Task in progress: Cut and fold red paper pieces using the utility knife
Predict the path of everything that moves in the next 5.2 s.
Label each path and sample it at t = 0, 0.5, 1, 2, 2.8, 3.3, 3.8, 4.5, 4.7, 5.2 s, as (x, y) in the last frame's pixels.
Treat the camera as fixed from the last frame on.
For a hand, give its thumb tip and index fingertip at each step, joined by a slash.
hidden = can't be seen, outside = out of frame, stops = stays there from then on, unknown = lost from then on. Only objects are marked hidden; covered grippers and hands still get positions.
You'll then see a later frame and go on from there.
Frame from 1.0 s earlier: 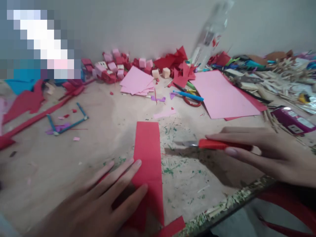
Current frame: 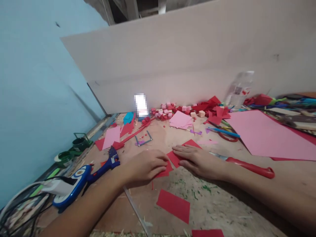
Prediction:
red paper strip: (183, 151) (183, 151) (185, 156) (176, 140) (182, 187) (177, 181) (176, 184) (178, 177) (178, 179) (176, 180)
red paper triangle: (164, 170) (163, 167) (166, 162) stops
left hand: (165, 170)/(167, 173) (170, 160)/(171, 162) (173, 147)/(174, 151) (172, 143)/(167, 142) (187, 162)/(182, 170) (180, 155)/(174, 169) (186, 162)/(183, 173) (188, 166)/(179, 175) (187, 164)/(181, 176) (182, 161)/(180, 173)
right hand: (178, 164)/(172, 152) (180, 160)/(173, 155) (179, 152)/(171, 152) (189, 139)/(181, 136) (175, 175)/(181, 167) (177, 164)/(181, 168) (178, 160)/(181, 161) (181, 153)/(185, 158) (180, 156)/(184, 160) (178, 158)/(186, 164)

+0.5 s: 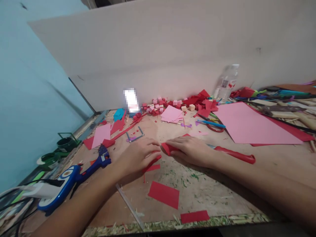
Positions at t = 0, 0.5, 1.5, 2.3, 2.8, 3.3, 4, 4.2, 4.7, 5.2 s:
red paper strip: (174, 145) (175, 149) (166, 134) (172, 178) (167, 173) (166, 176) (168, 169) (168, 171) (166, 172) (167, 176)
left hand: (161, 153)/(163, 156) (164, 141)/(165, 145) (162, 137)/(158, 137) (176, 154)/(172, 162) (170, 149)/(165, 162) (175, 154)/(173, 165) (178, 158)/(169, 168) (176, 157)/(171, 168) (172, 154)/(170, 166) (175, 156)/(168, 168)
right hand: (171, 154)/(164, 149) (169, 145)/(162, 146) (178, 133)/(171, 130) (165, 167)/(171, 159) (168, 157)/(172, 161) (168, 153)/(171, 154) (171, 147)/(176, 151) (169, 149)/(174, 153) (168, 151)/(175, 157) (171, 147)/(182, 158)

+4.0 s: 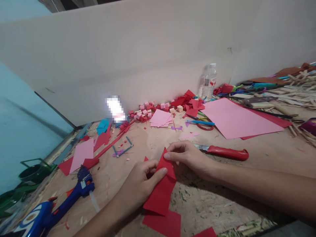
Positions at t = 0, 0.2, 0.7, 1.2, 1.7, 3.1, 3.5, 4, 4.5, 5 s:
red paper strip: (161, 186) (161, 188) (160, 190) (162, 195) (160, 192) (160, 181) (156, 177) (158, 170) (158, 151) (160, 164)
left hand: (171, 169)/(163, 181) (169, 168)/(165, 182) (165, 165)/(165, 179) (168, 166)/(162, 183) (167, 168)/(165, 182) (159, 156)/(155, 172) (156, 153)/(152, 168) (153, 158)/(158, 155) (160, 156)/(157, 163) (150, 153)/(152, 152)
right hand: (160, 158)/(168, 160) (159, 161)/(167, 162) (158, 164)/(168, 167) (161, 158)/(175, 168) (162, 163)/(168, 169) (160, 166)/(168, 175) (160, 169)/(161, 170) (162, 154)/(162, 160) (163, 156)/(164, 160) (168, 157)/(158, 153)

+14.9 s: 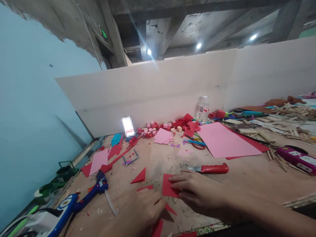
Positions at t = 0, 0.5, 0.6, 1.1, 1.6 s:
red paper triangle: (140, 176) (140, 176) (142, 170) (144, 174) (144, 167)
red paper triangle: (169, 209) (139, 174) (138, 173) (140, 178) (142, 171)
left hand: (162, 214)/(163, 215) (144, 171)/(145, 168) (142, 172)/(143, 166) (140, 179)/(142, 177) (137, 170)/(137, 176)
right hand: (179, 196)/(173, 198) (174, 191)/(169, 192) (177, 185)/(172, 185) (174, 182)/(170, 187) (174, 179)/(166, 177)

